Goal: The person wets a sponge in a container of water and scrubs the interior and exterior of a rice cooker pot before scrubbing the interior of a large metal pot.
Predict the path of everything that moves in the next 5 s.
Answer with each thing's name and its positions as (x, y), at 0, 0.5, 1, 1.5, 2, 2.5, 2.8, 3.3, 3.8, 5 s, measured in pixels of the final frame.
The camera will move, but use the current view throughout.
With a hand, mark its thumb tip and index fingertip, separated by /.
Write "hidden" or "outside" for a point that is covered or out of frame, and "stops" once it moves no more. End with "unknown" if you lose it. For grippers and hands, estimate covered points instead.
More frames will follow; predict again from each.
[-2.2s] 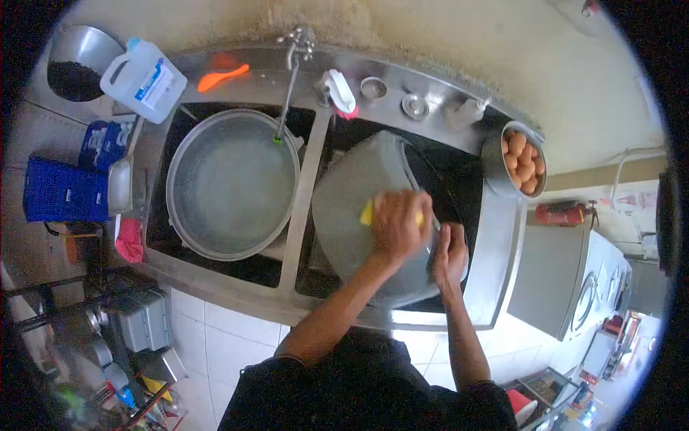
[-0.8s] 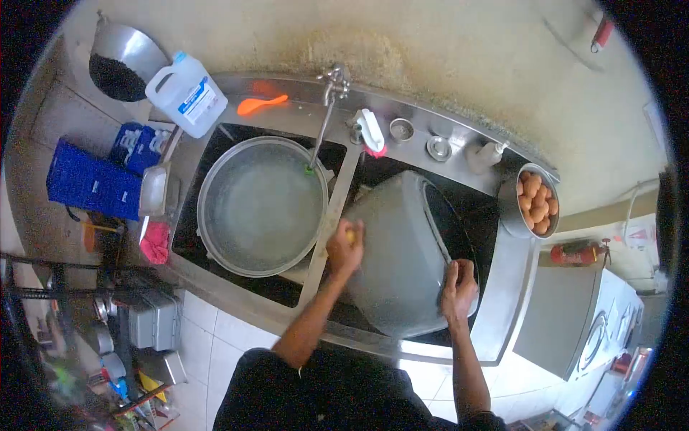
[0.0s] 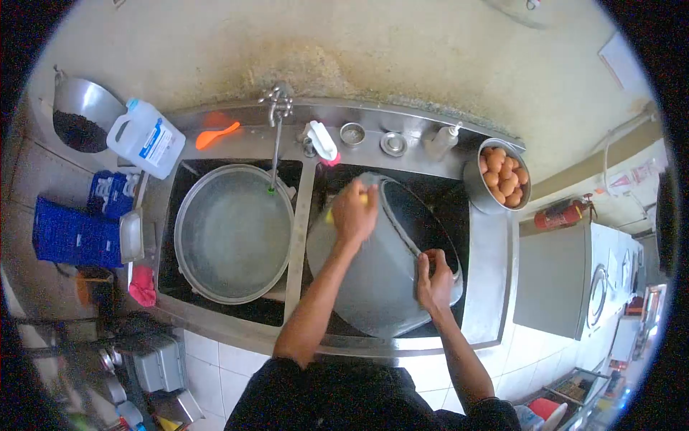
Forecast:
gray rice cooker pot: (382, 254) (388, 254) (406, 252) (426, 269) (395, 275) (373, 268) (376, 264) (374, 264) (368, 262) (363, 252)
yellow sponge: (344, 208) (319, 216) (377, 197) (377, 216) (322, 246) (319, 290) (312, 262) (299, 261) (328, 263) (301, 224)
left hand: (377, 192)/(367, 202) (361, 191)/(353, 198) (421, 212)/(412, 208) (426, 223)/(419, 216) (354, 214)/(345, 221) (339, 265)/(333, 274) (337, 237)/(330, 245) (330, 225)/(325, 232) (354, 222)/(347, 234) (334, 201)/(331, 208)
right hand: (424, 256)/(427, 260) (431, 256)/(429, 258) (465, 279)/(462, 259) (480, 285)/(473, 265) (409, 248)/(420, 241) (397, 226)/(410, 242) (420, 258)/(426, 270) (424, 259)/(425, 264) (423, 250)/(427, 263) (424, 253)/(427, 268)

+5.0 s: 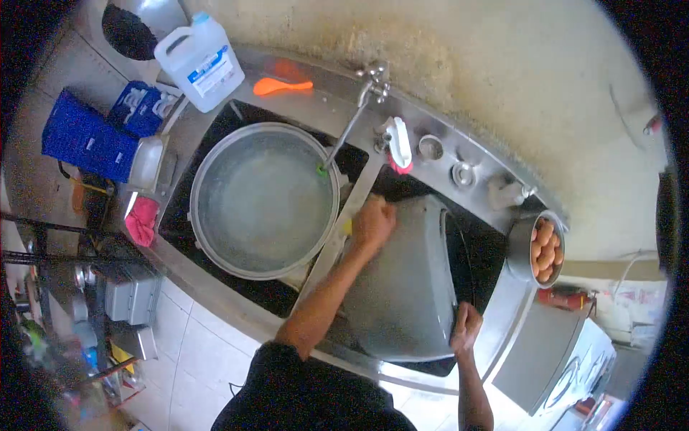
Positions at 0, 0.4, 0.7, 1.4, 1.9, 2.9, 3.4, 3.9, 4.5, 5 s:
gray rice cooker pot: (405, 280) (404, 282) (405, 284) (401, 288) (406, 291) (418, 288) (415, 284) (413, 281) (413, 293) (414, 298)
yellow sponge: (352, 226) (359, 242) (362, 248) (341, 319) (392, 290) (397, 240) (416, 291) (425, 307) (385, 273) (424, 313)
left hand: (398, 217)/(391, 223) (410, 230)/(404, 234) (405, 240)/(400, 242) (386, 318)/(375, 321) (445, 304)/(434, 307) (449, 231)/(438, 234) (460, 300)/(447, 299) (463, 319)/(456, 316) (446, 295)/(438, 298) (475, 321)/(463, 322)

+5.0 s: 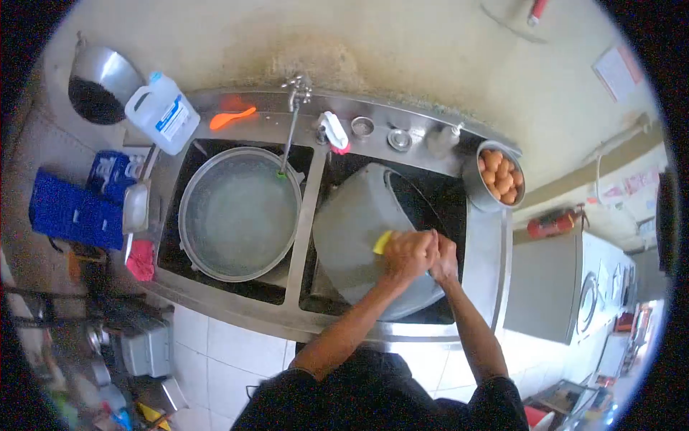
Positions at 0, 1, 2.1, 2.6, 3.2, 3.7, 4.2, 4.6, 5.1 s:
gray rice cooker pot: (379, 241) (395, 244) (413, 246) (397, 248) (378, 246) (370, 239) (371, 240) stops
yellow sponge: (384, 242) (391, 206) (384, 279) (440, 298) (360, 230) (333, 240) (387, 257) (398, 262) (318, 268)
left hand: (432, 235)/(423, 240) (379, 241)/(365, 220) (385, 245)/(374, 220) (373, 255)/(373, 228) (329, 272)/(330, 249) (280, 243)/(286, 239) (262, 228)/(273, 222) (282, 224)/(303, 221) (244, 242)/(239, 234)
right hand: (430, 233)/(432, 243) (398, 217)/(398, 200) (387, 287)/(395, 269) (429, 292)/(437, 283) (363, 248)/(374, 230) (347, 251)/(350, 232) (386, 260)/(406, 247) (397, 265)/(408, 255) (323, 277)/(321, 257)

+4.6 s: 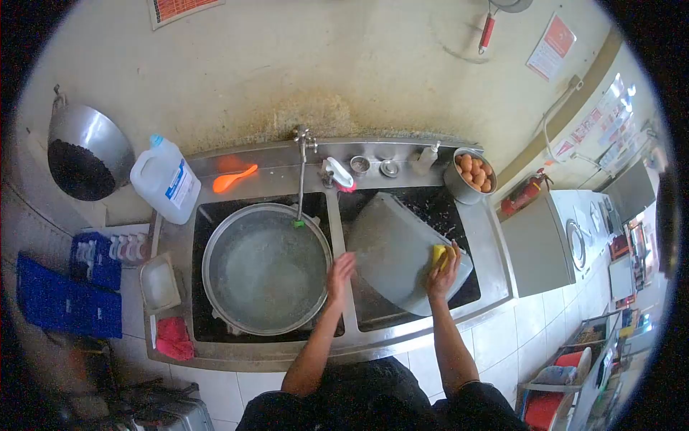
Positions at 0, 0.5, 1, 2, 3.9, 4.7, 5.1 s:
gray rice cooker pot: (407, 253) (407, 254) (389, 245) (389, 245) (429, 258) (399, 249) (401, 250)
yellow sponge: (439, 255) (378, 285) (354, 293) (162, 289) (356, 286) (354, 261) (390, 262)
left hand: (334, 259)/(348, 253) (290, 290)/(280, 285) (334, 281)/(343, 272) (247, 348)/(244, 346) (359, 290)/(362, 288) (355, 254)/(350, 253) (391, 259)/(382, 256)
right hand: (440, 257)/(445, 247) (384, 290)/(380, 274) (349, 282)/(351, 275) (165, 299)/(154, 282) (402, 233)/(412, 219) (421, 215)/(432, 231) (429, 220)/(439, 235)

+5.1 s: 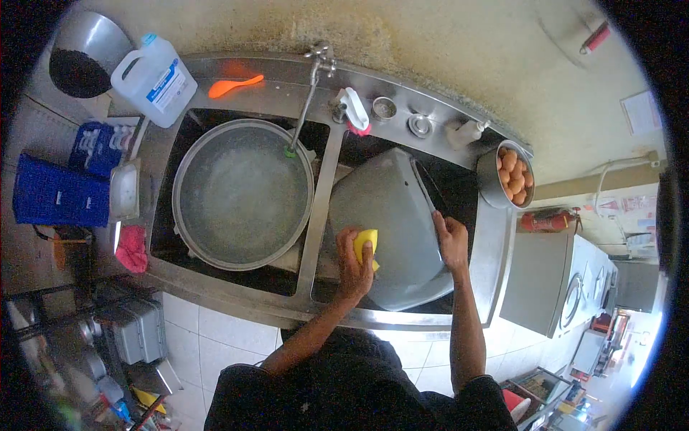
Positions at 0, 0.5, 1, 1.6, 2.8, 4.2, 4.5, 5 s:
gray rice cooker pot: (392, 228) (415, 251) (415, 253) (410, 259) (401, 258) (382, 216) (391, 228) (396, 229)
yellow sponge: (366, 246) (393, 221) (407, 259) (376, 236) (429, 270) hidden (373, 198) (410, 229)
left hand: (369, 243)/(361, 233) (399, 222)/(392, 225) (414, 247)/(410, 255) (396, 237)/(391, 242) (428, 251)/(419, 259) (397, 187)/(395, 192) (375, 190)/(374, 202) (406, 210)/(397, 220)
right hand: (437, 213)/(441, 235) (438, 224)/(439, 230) (436, 225)/(436, 228) (435, 226)/(434, 228) (432, 229)/(430, 231) (434, 216)/(430, 227) stops

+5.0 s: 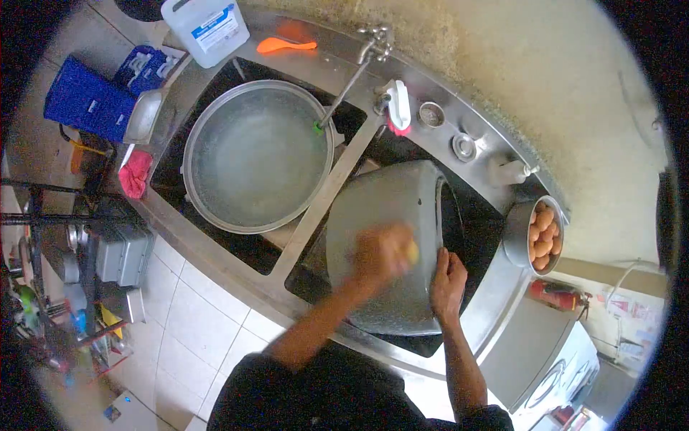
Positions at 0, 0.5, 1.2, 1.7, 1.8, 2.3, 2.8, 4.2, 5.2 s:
gray rice cooker pot: (394, 248) (386, 247) (388, 258) (398, 256) (401, 258) (406, 255) (421, 261) (490, 312) (451, 265)
yellow sponge: (410, 253) (411, 287) (405, 217) (388, 194) (410, 227) (394, 224) (393, 244) hidden (443, 192)
left hand: (413, 230)/(399, 239) (406, 267)/(398, 273) (412, 217)/(404, 218) (399, 201)/(390, 209) (416, 228)/(408, 233) (399, 214)/(390, 222) (398, 235)/(388, 238) (438, 190)/(432, 177) (448, 204)/(440, 199)
right hand: (444, 250)/(437, 259) (442, 249)/(436, 260) (446, 253)/(439, 259) (449, 305)/(455, 293) (448, 302)/(454, 291) (448, 303)/(454, 293) (440, 305)/(448, 295) (462, 326)/(465, 318) (448, 309)/(461, 297)

